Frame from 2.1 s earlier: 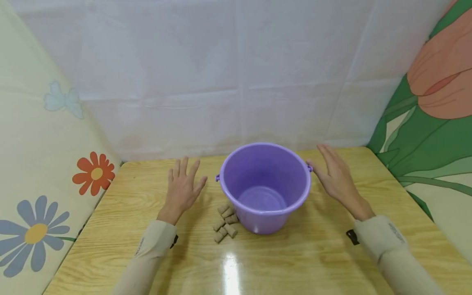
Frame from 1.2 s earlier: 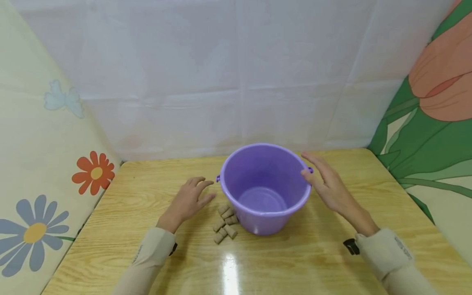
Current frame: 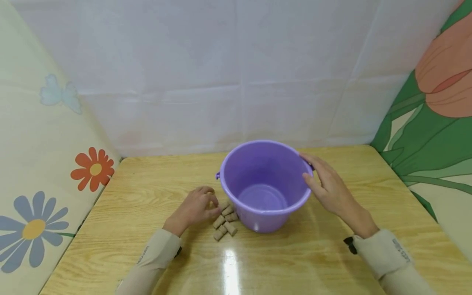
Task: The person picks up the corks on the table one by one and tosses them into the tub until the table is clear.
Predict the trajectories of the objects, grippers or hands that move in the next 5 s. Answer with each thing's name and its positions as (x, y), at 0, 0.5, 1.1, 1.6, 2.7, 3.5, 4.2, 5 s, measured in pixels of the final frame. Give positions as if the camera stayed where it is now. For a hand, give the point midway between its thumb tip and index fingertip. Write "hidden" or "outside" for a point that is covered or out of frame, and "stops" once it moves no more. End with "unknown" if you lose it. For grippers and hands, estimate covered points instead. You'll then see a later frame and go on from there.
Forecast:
tan cork: (223, 206) (215, 195) (206, 166) (227, 161) (283, 196) stops
left hand: (220, 212) (212, 199) (201, 170) (220, 164) (217, 169) (212, 190) (213, 206) (215, 228)

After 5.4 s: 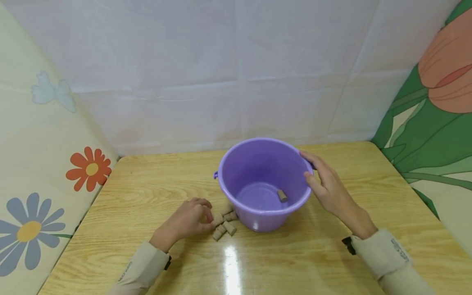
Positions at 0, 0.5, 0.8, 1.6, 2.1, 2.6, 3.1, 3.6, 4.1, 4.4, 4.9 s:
tan cork: (218, 221) (212, 210) (205, 193) (205, 164) (218, 161) (229, 176) (244, 202) stops
left hand: (214, 228) (206, 213) (199, 197) (198, 170) (212, 167) (222, 169) (212, 170) (212, 183) (218, 196) (221, 203) (221, 211)

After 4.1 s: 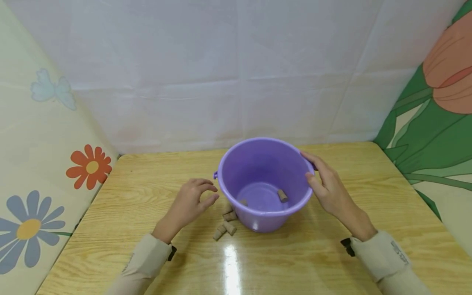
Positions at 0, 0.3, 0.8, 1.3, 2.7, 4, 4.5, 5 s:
tan cork: (227, 210) (227, 210) (227, 210) (227, 210) (216, 197) (214, 163) (226, 166) (273, 197)
left hand: (219, 196) (221, 203) (221, 211) (223, 214) (211, 202) (208, 169) (222, 166) (217, 165)

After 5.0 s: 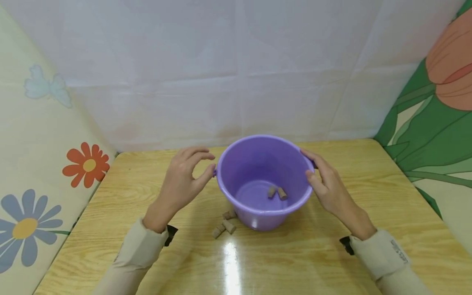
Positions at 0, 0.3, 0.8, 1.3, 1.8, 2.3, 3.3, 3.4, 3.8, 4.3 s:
tan cork: (229, 215) (229, 215) (229, 215) (229, 215) (229, 215) (230, 214) (207, 181) (205, 176) (202, 164) (210, 162)
left hand: (215, 164) (209, 167) (211, 183) (221, 206) (225, 218) (225, 219) (200, 187) (199, 184) (194, 172) (201, 169)

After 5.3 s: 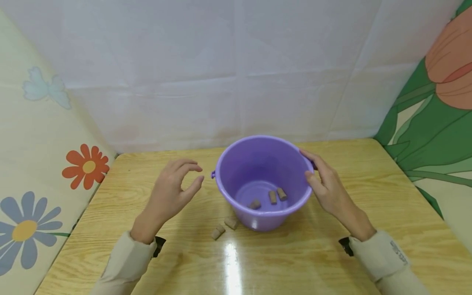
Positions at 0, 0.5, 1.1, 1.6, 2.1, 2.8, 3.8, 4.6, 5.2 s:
tan cork: (218, 232) (218, 232) (218, 232) (218, 232) (218, 232) (213, 220) (197, 177) (215, 168) (241, 190)
left hand: (202, 176) (209, 194) (213, 211) (215, 235) (214, 241) (207, 225) (191, 185) (209, 175) (212, 172)

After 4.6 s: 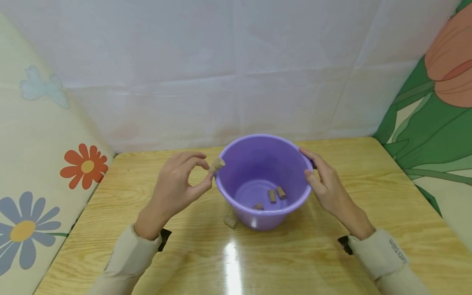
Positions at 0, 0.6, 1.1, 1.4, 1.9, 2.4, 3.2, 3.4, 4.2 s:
tan cork: (216, 166) (242, 189) stops
tan cork: (230, 222) (230, 222) (230, 222) (230, 222) (230, 222) (230, 222) (230, 222) (229, 219) (205, 179)
left hand: (209, 174) (212, 171) (202, 174) (205, 185) (217, 205) (224, 218) (227, 225) (224, 221) (200, 184)

